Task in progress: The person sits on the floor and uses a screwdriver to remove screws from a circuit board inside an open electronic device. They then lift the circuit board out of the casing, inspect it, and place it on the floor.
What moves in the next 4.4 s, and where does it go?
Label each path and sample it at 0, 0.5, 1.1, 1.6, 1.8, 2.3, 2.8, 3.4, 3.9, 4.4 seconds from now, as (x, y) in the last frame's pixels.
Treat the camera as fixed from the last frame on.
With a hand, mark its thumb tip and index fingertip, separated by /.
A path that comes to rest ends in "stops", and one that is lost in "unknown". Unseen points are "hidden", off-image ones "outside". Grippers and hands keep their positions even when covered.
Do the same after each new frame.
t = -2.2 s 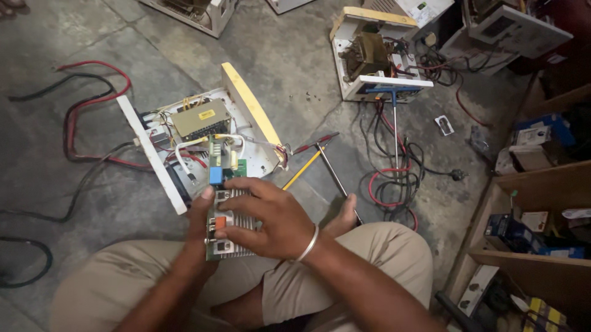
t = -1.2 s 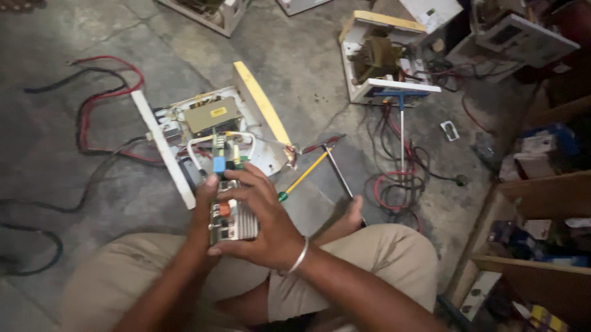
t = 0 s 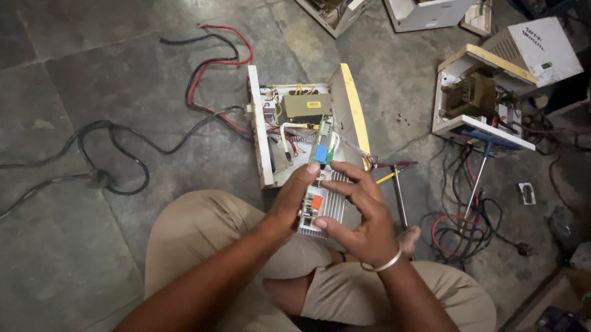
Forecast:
green circuit board with heatsinks: (321, 181) (322, 180) (334, 190) (329, 183) (328, 179) (329, 186) (299, 167) (296, 166) (286, 156) (298, 141)
small orange blade fuse: hidden hidden hidden hidden hidden hidden (443, 190) (504, 220) outside outside
left hand: (310, 166)/(328, 173) (317, 173)/(322, 163) (323, 180)/(340, 174) (328, 180)/(323, 161) (324, 178)/(322, 161) (320, 179)/(327, 164) (273, 144)/(304, 154) (273, 143)/(302, 149) (269, 121)/(289, 125) (282, 97)/(300, 106)
right hand: (318, 222)/(327, 183) (320, 220)/(327, 185) (344, 215)/(346, 190) (322, 226)/(332, 205) (322, 222)/(333, 203) (368, 198)/(363, 191) (464, 195)/(444, 182) (528, 236)/(518, 214) outside unknown

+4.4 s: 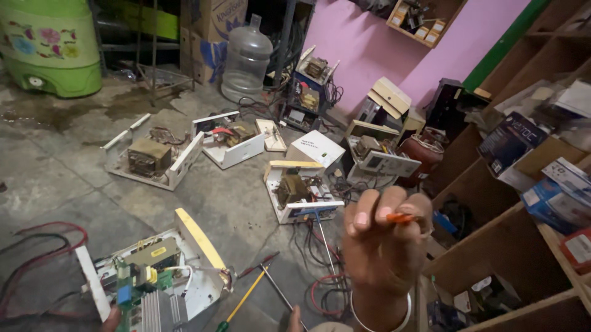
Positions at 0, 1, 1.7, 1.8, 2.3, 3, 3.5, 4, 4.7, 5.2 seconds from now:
green circuit board with heatsinks: (151, 302) (187, 322) (179, 318) (180, 316) (182, 314) (184, 313) (167, 317) (167, 320) (176, 315) (169, 312)
small orange blade fuse: (401, 218) hidden (265, 283) (265, 283) (265, 283) (265, 283) hidden hidden hidden hidden
left hand: (117, 272)/(142, 270) (168, 331)/(176, 301) (188, 328)/(165, 297) (189, 328)/(166, 297) (190, 330)/(167, 301) outside/(163, 302) (163, 328)/(152, 298) outside/(142, 296) (173, 321)/(148, 298) (173, 325)/(150, 297)
right hand: (413, 230)/(402, 221) (262, 295)/(261, 290) outside/(191, 324) outside/(192, 324) outside/(189, 323) outside/(188, 329) (281, 287)/(280, 279) (282, 295)/(282, 295) (220, 292)/(213, 290) (191, 328)/(186, 323)

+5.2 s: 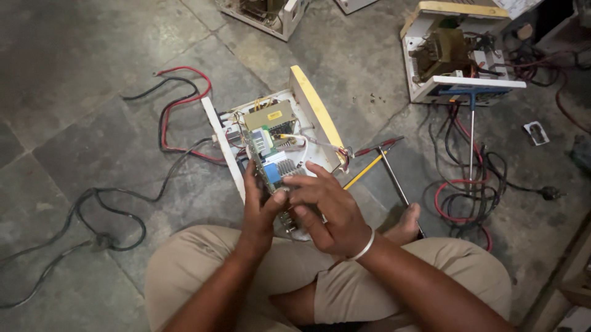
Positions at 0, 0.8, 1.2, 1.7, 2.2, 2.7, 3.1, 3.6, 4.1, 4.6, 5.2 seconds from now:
green circuit board with heatsinks: (277, 180) (277, 186) (281, 181) (281, 181) (279, 183) (274, 182) (272, 182) (272, 183) (271, 182) (270, 177) (266, 174)
small orange blade fuse: hidden (320, 172) (317, 175) (313, 175) (311, 186) hidden hidden hidden hidden (290, 202) (288, 201)
left hand: (280, 194)/(258, 155) (281, 201)/(251, 152) (274, 189)/(266, 157) (280, 188)/(258, 159) (279, 192)/(258, 155) (278, 195)/(257, 154) (277, 196)/(256, 153) (278, 197)/(254, 152) (279, 200)/(250, 151) (272, 193)/(244, 153) (275, 191)/(239, 149)
right hand: (299, 206)/(295, 199) (325, 173)/(322, 165) (323, 177)/(317, 169) (319, 174)/(313, 168) (317, 188)/(312, 181) (306, 199)/(301, 189) (303, 201)/(296, 189) (301, 202)/(294, 196) (300, 205)/(297, 200) (298, 204)/(294, 190) (294, 205)/(293, 195)

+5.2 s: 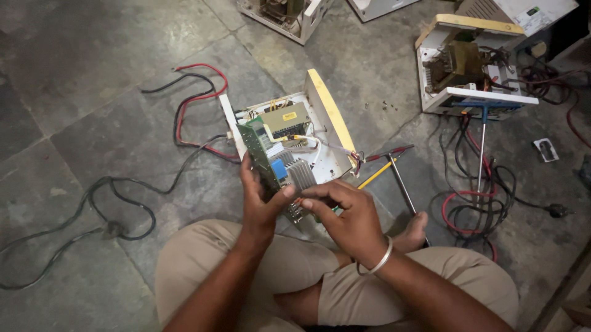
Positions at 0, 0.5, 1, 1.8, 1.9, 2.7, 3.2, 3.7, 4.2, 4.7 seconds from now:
left hand: (289, 189)/(254, 147) (290, 189)/(254, 146) (289, 183)/(244, 151) (301, 192)/(245, 152) (301, 193)/(244, 152) (296, 192)/(244, 154) (294, 193)/(249, 157) (295, 195)/(239, 158) (293, 190)/(244, 153) (280, 187)/(242, 159)
right hand: (307, 204)/(306, 193) (305, 204)/(305, 193) (296, 217)/(305, 187) (295, 217)/(312, 202) (294, 216)/(312, 202) (294, 217)/(312, 201) (292, 216)/(309, 204) (293, 214)/(313, 205) (290, 213)/(308, 200) (293, 211)/(308, 192)

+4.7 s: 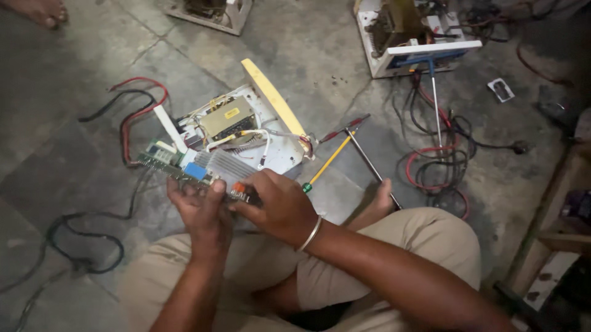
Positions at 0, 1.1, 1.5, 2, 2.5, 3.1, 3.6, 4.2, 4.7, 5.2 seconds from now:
green circuit board with heatsinks: (203, 172) (215, 171) (231, 152) (506, 152) (493, 203) stops
left hand: (218, 188)/(177, 167) (206, 184)/(213, 153) (236, 195)/(238, 160) (256, 179)/(249, 155) (278, 221)/(270, 191) (149, 163)/(141, 156) (146, 161)/(145, 158) (152, 157)/(152, 150) (158, 159)/(161, 152) (153, 161)/(152, 158)
right hand: (235, 210)/(247, 186) (240, 198)/(255, 149) (261, 188)/(273, 125) (492, 159)/(541, 149) (481, 203)/(524, 207) (342, 121)/(343, 103) (268, 137)/(266, 138) (218, 177)/(207, 151) (219, 175)/(205, 151) (235, 173)/(228, 169)

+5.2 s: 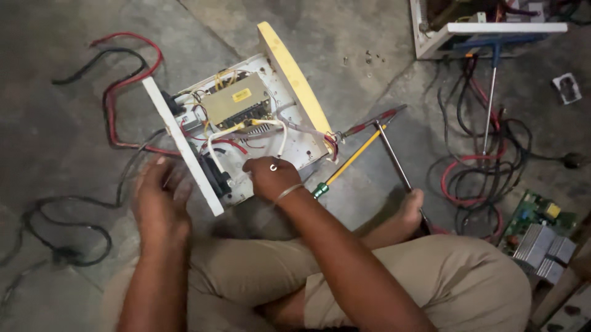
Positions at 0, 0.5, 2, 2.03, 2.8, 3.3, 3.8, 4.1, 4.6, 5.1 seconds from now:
left hand: (160, 164)/(160, 158) (163, 168)/(163, 162) (168, 166)/(171, 160) (168, 166)/(171, 159) (172, 164)/(176, 157) (174, 163)/(178, 156) (174, 163)/(178, 155) (173, 164)/(178, 155) (176, 162)/(182, 155) (175, 164)/(183, 158)
right hand: (253, 175)/(245, 169) (239, 184)/(233, 174) (242, 185)/(244, 185) (245, 190)/(245, 189) (248, 211)/(241, 209) (248, 210)/(248, 208) (246, 214)/(246, 208) (251, 216)/(239, 202) (245, 214)/(246, 206) (253, 218)/(249, 213)

